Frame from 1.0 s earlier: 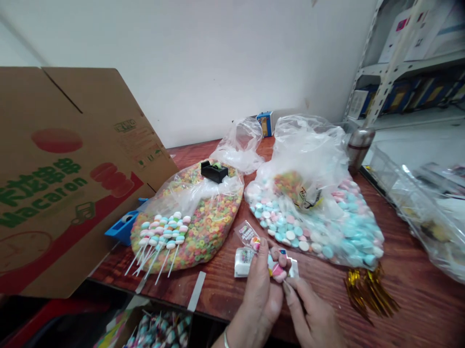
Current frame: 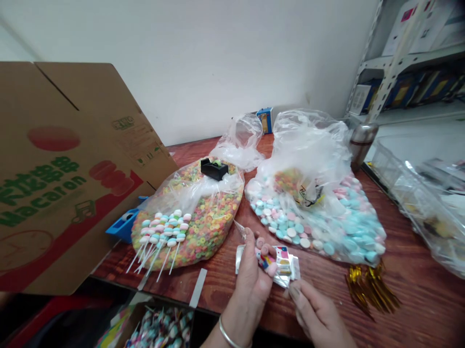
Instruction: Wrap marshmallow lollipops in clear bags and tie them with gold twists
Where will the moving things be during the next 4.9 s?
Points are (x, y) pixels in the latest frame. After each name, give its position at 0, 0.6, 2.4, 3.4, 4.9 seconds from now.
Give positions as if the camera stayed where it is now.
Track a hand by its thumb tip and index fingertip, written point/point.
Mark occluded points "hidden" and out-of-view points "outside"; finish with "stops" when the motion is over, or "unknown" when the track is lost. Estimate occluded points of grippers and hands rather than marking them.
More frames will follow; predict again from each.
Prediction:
marshmallow lollipop: (262, 257) (270, 258) hidden (276, 249) (297, 238)
clear printed candy bag: (257, 251) (264, 251) hidden (276, 251) (298, 237)
gold twist tie: hidden hidden hidden (282, 274) (289, 253)
left hand: (250, 229)/(259, 237) (268, 239)/(276, 243) unknown
right hand: (291, 292)/(287, 306) (285, 271)/(277, 280) (404, 304)/(391, 297) (297, 292)/(294, 296) (292, 257)/(291, 268)

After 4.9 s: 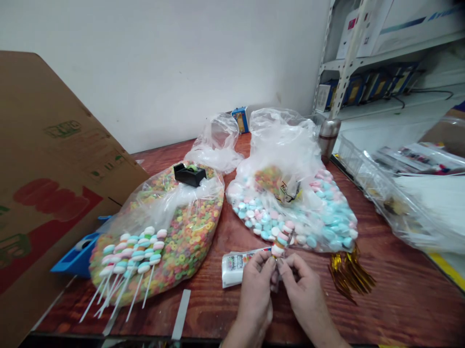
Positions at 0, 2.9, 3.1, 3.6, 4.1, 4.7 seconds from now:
clear printed candy bag: hidden hidden hidden (253, 265) (260, 273) (245, 276)
left hand: (275, 256)/(277, 261) (181, 320)/(175, 305) (246, 287)/(238, 260) (258, 277)/(242, 246) (260, 292)/(274, 266) (237, 266)/(238, 270)
right hand: (279, 262)/(280, 273) (264, 256)/(265, 252) (265, 253)/(266, 260) (262, 260)/(262, 260) (280, 268)/(275, 261) (291, 264)/(279, 260)

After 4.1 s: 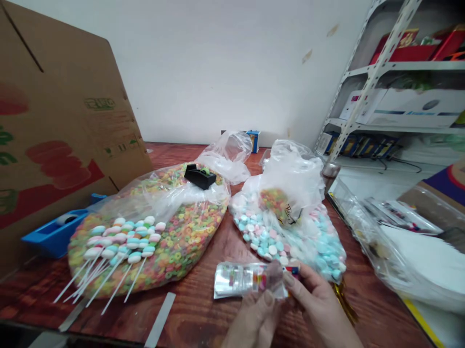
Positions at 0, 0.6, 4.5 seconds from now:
clear printed candy bag: (266, 278) (249, 280) (244, 256)
left hand: (268, 294)/(278, 276) (244, 269)/(240, 275) (254, 251)/(258, 252)
right hand: (286, 276)/(280, 270) (296, 275)/(281, 272) (292, 339)/outside

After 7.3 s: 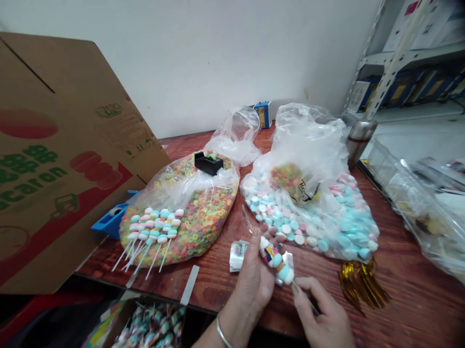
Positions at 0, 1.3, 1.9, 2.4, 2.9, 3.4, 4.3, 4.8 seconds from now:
clear printed candy bag: (262, 243) (256, 242) (267, 244) (261, 245) (258, 249) (271, 247) (281, 242) (279, 246)
marshmallow lollipop: (278, 263) (274, 270) (278, 265) (269, 254) (266, 258) (276, 252) (281, 239) (279, 246)
left hand: (261, 231)/(268, 231) (258, 233)/(265, 244) (272, 241)/(283, 258) (268, 236)/(274, 240) (258, 228)/(263, 232) (281, 246)/(291, 256) (285, 260)/(298, 255) (296, 280)/(300, 273)
right hand: (292, 289)/(289, 292) (291, 293)/(293, 311) (290, 291)/(285, 294) (296, 297)/(286, 286) (292, 292)/(290, 311) (295, 283)/(284, 268) (296, 266)/(296, 282) (292, 277)/(286, 294)

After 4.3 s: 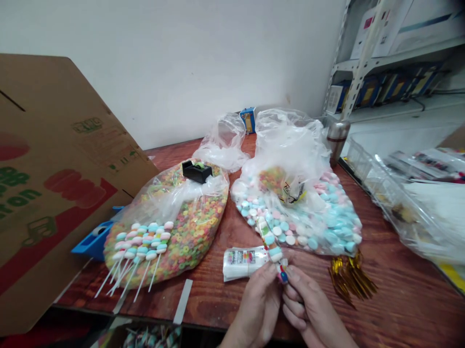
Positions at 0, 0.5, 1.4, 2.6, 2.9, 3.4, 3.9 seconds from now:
clear printed candy bag: (271, 246) (269, 250) (281, 251) (320, 254) (310, 248) (300, 236) (301, 237)
marshmallow lollipop: (271, 243) (269, 250) (281, 251) (320, 254) (310, 248) (300, 238) (301, 239)
gold twist tie: hidden hidden hidden (299, 248) (297, 258) stops
left hand: (275, 264)/(288, 257) (286, 284)/(291, 275) (288, 268)/(285, 263) (288, 270)/(305, 257) (287, 264)/(297, 252) (299, 256)/(300, 259) (298, 256)/(298, 258)
right hand: (286, 269)/(288, 285) (283, 281)/(279, 299) (365, 255)/(365, 266) (308, 266)/(311, 285) (304, 272)/(304, 264) (304, 261)/(301, 269) (303, 267)/(298, 268)

